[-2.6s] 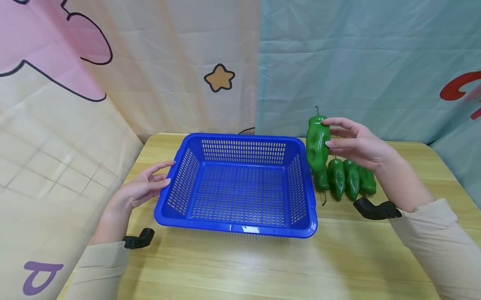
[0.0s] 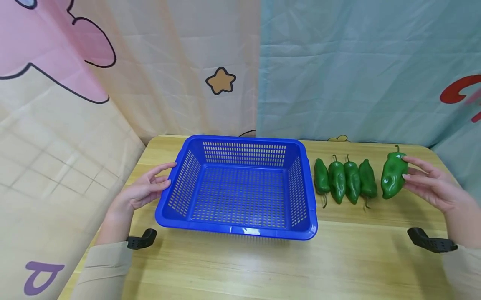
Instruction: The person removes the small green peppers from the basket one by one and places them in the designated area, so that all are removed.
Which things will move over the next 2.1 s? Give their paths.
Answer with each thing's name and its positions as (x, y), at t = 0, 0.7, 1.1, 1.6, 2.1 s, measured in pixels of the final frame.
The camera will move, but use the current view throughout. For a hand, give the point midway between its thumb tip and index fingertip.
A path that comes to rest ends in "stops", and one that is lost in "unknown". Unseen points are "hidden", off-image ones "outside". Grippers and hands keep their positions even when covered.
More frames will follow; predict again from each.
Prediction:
green pepper: (393, 174) (392, 186) (392, 193) (388, 189) hidden
right hand: (407, 168) (405, 181) (404, 188) (399, 183) unknown

